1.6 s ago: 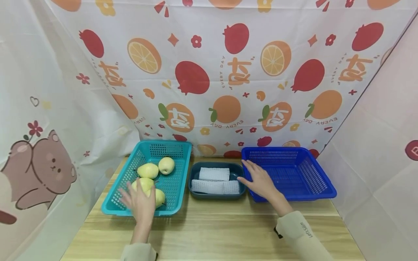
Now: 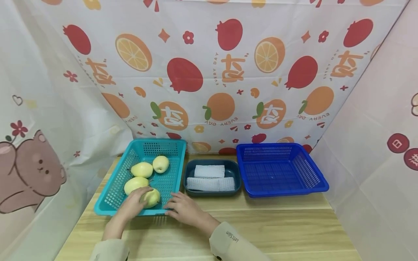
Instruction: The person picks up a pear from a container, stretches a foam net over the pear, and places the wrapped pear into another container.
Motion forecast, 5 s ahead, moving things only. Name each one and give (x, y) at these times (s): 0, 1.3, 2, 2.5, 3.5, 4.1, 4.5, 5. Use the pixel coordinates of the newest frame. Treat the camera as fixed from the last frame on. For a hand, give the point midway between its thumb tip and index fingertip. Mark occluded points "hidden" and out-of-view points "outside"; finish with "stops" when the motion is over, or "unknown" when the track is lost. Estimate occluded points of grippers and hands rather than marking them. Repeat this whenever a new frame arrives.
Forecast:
yellow pear: (151, 197) (156, 194) (158, 182) (176, 179) (212, 207) (216, 215) stops
left hand: (138, 196) (145, 196) (147, 183) (167, 178) (200, 207) (203, 215) (203, 216) (202, 211)
right hand: (152, 213) (153, 214) (155, 202) (170, 179) (204, 205) (206, 214) stops

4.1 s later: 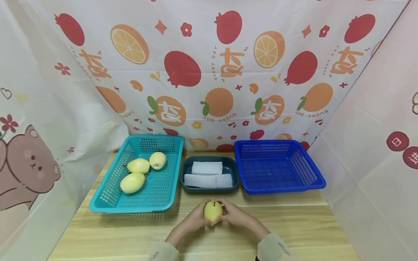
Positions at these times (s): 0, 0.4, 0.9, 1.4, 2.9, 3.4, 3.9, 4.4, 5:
white foam net sleeve: (200, 181) (200, 181) (200, 181) (200, 181) (203, 180) (204, 176) (207, 171) (207, 172) (220, 185)
left hand: (200, 212) (201, 213) (199, 208) (174, 191) (177, 184) (177, 184) (177, 187) (192, 188) (199, 189)
right hand: (204, 211) (203, 211) (204, 210) (209, 197) (201, 181) (205, 178) (207, 176) (206, 179) (208, 185)

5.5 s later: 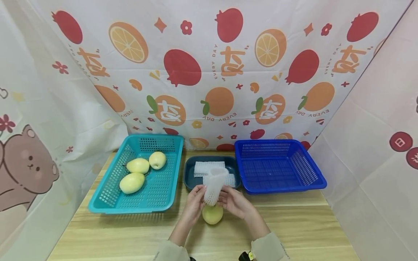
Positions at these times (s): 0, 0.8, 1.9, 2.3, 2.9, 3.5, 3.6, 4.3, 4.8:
white foam net sleeve: (215, 186) (218, 197) (213, 211) stops
left hand: (195, 188) (200, 197) (191, 205) (190, 206) (189, 210) (201, 213) (203, 213) stops
right hand: (208, 189) (213, 188) (209, 202) (209, 205) stops

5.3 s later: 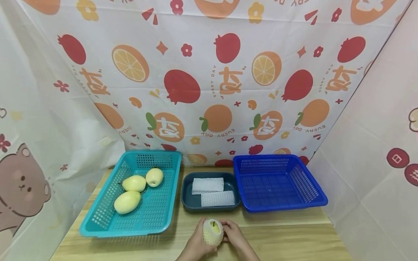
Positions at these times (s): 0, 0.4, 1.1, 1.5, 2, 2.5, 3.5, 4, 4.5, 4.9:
yellow pear: (213, 232) (211, 219) (211, 207) (211, 205) (213, 203) (213, 203) (211, 210) (216, 213) stops
white foam net sleeve: (213, 232) (211, 218) (211, 205) (211, 204) (213, 202) (213, 203) (211, 210) (216, 213) stops
left hand: (200, 234) (198, 220) (196, 203) (197, 204) (198, 203) (195, 203) (198, 213) (205, 215) (204, 214) (202, 214)
right hand: (208, 226) (212, 215) (211, 207) (210, 206) (213, 204) (214, 204) (214, 207) stops

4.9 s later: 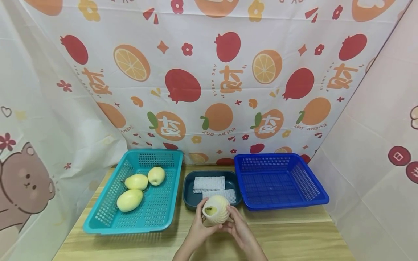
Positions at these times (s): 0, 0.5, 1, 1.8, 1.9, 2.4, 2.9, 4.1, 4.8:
yellow pear: (217, 210) (217, 213) (218, 214) (218, 214) (218, 214) (223, 213) stops
white foam net sleeve: (216, 210) (217, 213) (217, 214) (218, 214) (218, 214) (224, 211) stops
left hand: (203, 212) (203, 215) (203, 215) (205, 216) (205, 217) (209, 215) stops

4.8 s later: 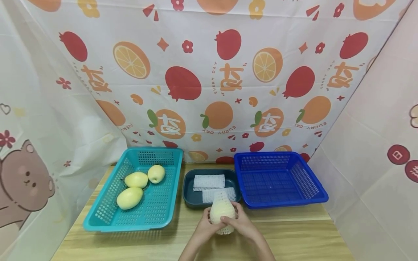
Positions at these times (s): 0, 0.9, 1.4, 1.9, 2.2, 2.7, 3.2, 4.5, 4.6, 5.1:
yellow pear: (222, 213) (259, 193) (270, 191) (274, 188) (271, 182) (259, 184) (253, 189) stops
white foam net sleeve: (222, 212) (260, 191) (272, 190) (276, 187) (273, 182) (260, 182) (254, 186) (253, 190) stops
left hand: (210, 215) (225, 213) (236, 207) (237, 201) (239, 201) (240, 200) (240, 200) (229, 209) (223, 208) (170, 194)
right hand: (216, 210) (253, 192) (264, 190) (267, 185) (263, 179) (253, 180) (246, 189) (242, 180) (235, 182) (193, 203)

